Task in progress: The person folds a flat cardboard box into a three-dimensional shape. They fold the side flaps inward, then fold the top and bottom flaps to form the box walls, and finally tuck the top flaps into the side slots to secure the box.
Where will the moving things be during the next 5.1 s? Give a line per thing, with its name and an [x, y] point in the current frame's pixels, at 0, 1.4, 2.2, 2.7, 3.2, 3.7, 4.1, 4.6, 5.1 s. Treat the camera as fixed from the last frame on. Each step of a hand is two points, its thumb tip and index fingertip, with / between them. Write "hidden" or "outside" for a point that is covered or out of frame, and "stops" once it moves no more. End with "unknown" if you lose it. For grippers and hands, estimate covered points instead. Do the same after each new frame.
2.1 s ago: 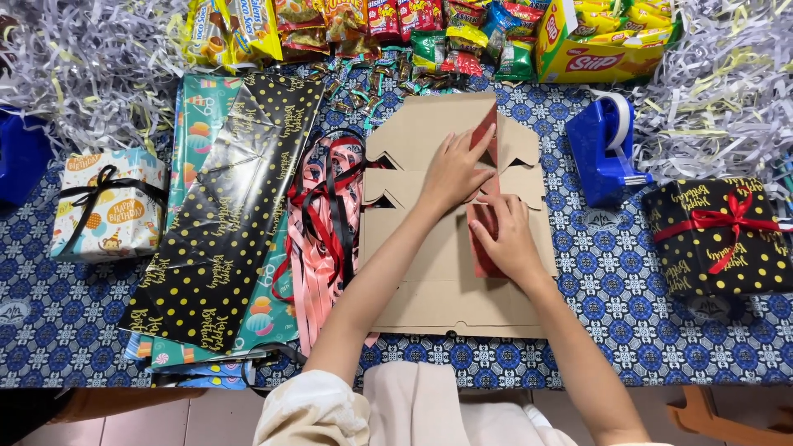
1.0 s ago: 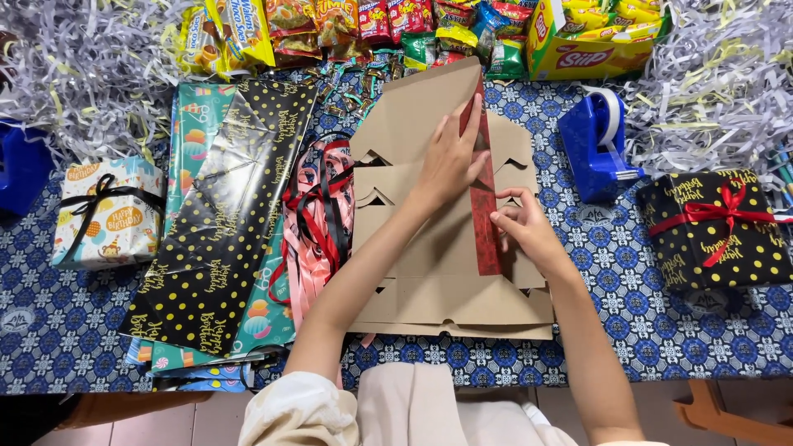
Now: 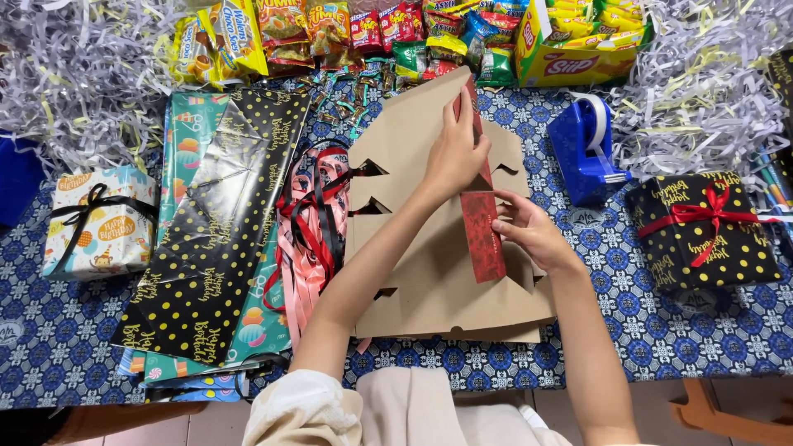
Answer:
left hand: [484, 135]/[465, 87] [470, 149]/[476, 114] [479, 152]/[463, 124] [478, 149]/[470, 121] stops
right hand: [494, 224]/[489, 192] [483, 211]/[479, 188] [466, 218]/[474, 197] [523, 248]/[520, 250] [503, 246]/[524, 262] [525, 254]/[528, 229] [465, 282]/[459, 273] [451, 280]/[482, 254] [472, 247]/[486, 246]

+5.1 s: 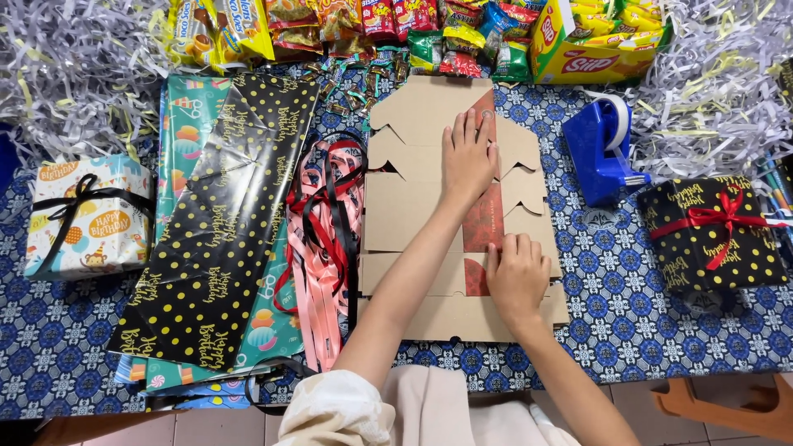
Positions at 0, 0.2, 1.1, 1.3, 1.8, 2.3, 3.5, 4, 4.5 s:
right hand: [491, 248]/[506, 247] [483, 244]/[502, 219] [478, 223]/[489, 213] [480, 226]/[488, 206] [474, 243]/[491, 214] [470, 290]/[490, 260] [489, 210]/[493, 224] [488, 204]/[494, 175] [502, 175]/[494, 177]

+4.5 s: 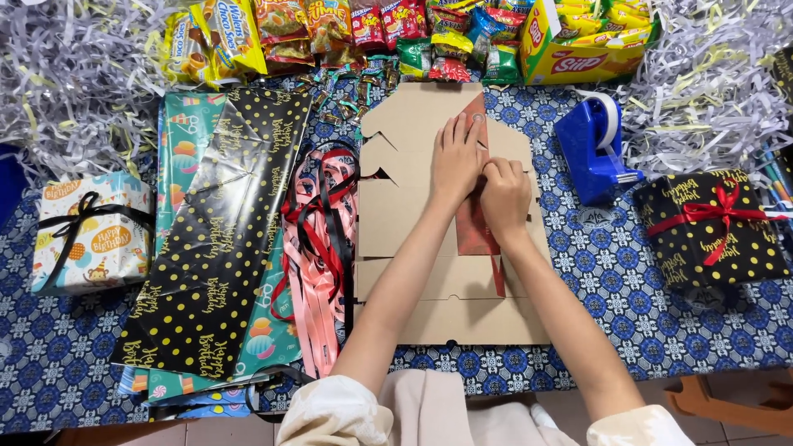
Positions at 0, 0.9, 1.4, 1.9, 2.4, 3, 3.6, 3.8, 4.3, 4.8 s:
left hand: [478, 148]/[481, 120] [475, 147]/[472, 119] [472, 148]/[471, 120] [475, 147]/[472, 118] [472, 148]/[471, 121] [470, 147]/[467, 121] [468, 148]/[466, 119] [477, 142]/[454, 106] [457, 149]/[461, 139] [493, 154]/[489, 127]
right hand: [492, 175]/[485, 177] [497, 176]/[485, 166] [507, 216]/[501, 208] [455, 214]/[451, 199] [476, 169]/[480, 146] [472, 136]/[475, 117] [471, 125]/[478, 106] [487, 119]/[499, 95] [544, 126]/[551, 99] [623, 141]/[645, 112]

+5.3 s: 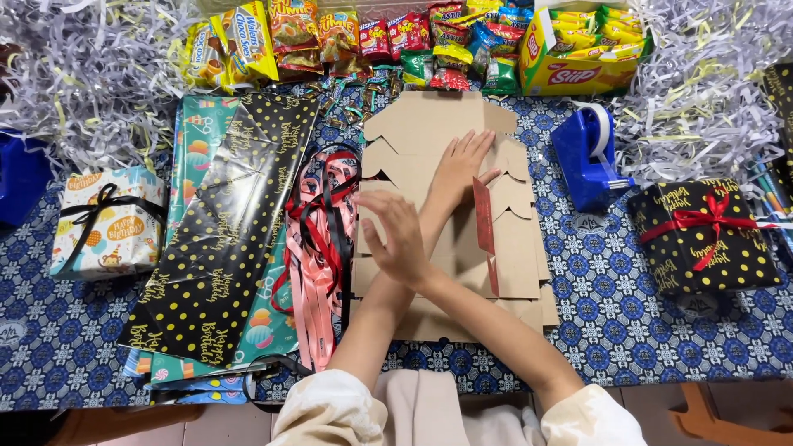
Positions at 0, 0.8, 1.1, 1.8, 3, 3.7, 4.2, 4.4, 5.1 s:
left hand: [501, 172]/[493, 135] [458, 162]/[469, 138] [366, 126]/[345, 112] [407, 158]/[414, 117] [376, 179]/[363, 144] [374, 173]/[365, 145] [382, 167]/[370, 148] [396, 171]/[395, 157] [366, 176]/[371, 181]
right hand: [360, 221]/[350, 201] [465, 172]/[481, 156] [456, 178]/[478, 157] [457, 180]/[455, 147] [419, 158]/[413, 132] [419, 157]/[413, 132] [419, 158]/[413, 132] [421, 148]/[414, 132] [416, 166]/[426, 124]

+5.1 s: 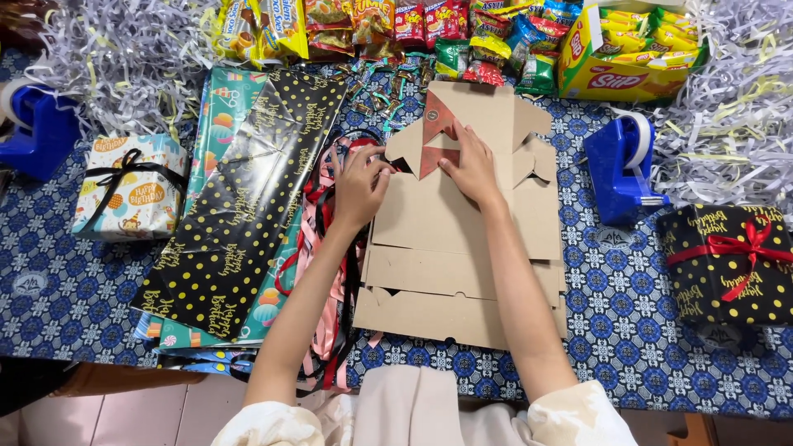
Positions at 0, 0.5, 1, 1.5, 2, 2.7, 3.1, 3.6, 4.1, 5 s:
left hand: [388, 169]/[393, 174] [381, 189]/[382, 171] [374, 211]/[379, 174] [435, 225]/[432, 199] [443, 231]/[438, 207] [387, 246]/[381, 243] [399, 255]/[395, 255] [426, 273]/[432, 254] [426, 269]/[433, 237] [437, 265]/[437, 235]
right hand: [440, 164]/[455, 121] [440, 164]/[453, 122] [440, 164]/[454, 122] [440, 162]/[435, 139] [441, 163]/[434, 142] [440, 161]/[434, 143] [441, 161]/[433, 143] [441, 161]/[435, 139] [425, 149]/[425, 143] [414, 139]/[424, 126]

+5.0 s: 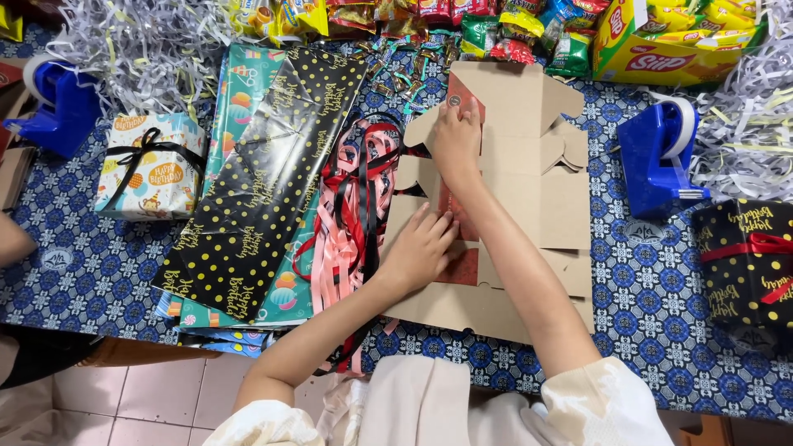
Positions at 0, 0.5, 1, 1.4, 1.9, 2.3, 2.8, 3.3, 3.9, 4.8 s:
brown and red cardboard box blank: [491, 188] [491, 187] [491, 189] [491, 188] [489, 190] [484, 197] [477, 198] [488, 208] [498, 204] [494, 180]
left hand: [455, 255]/[457, 224] [473, 235]/[460, 203] [470, 235]/[458, 188] [463, 226]/[457, 183] [439, 213]/[438, 172] [433, 208]/[431, 169] [400, 184]/[373, 152] [416, 217]/[412, 177] [434, 224]/[446, 180] [449, 233]/[464, 239]
right hand: [436, 124]/[447, 109] [440, 115]/[452, 104] [433, 106]/[448, 92] [475, 86]/[479, 63] [527, 91]/[505, 69] [477, 100]/[464, 77] [378, 144]/[389, 106] [440, 138]/[440, 107] [596, 208]/[620, 196] [616, 167]/[617, 166]

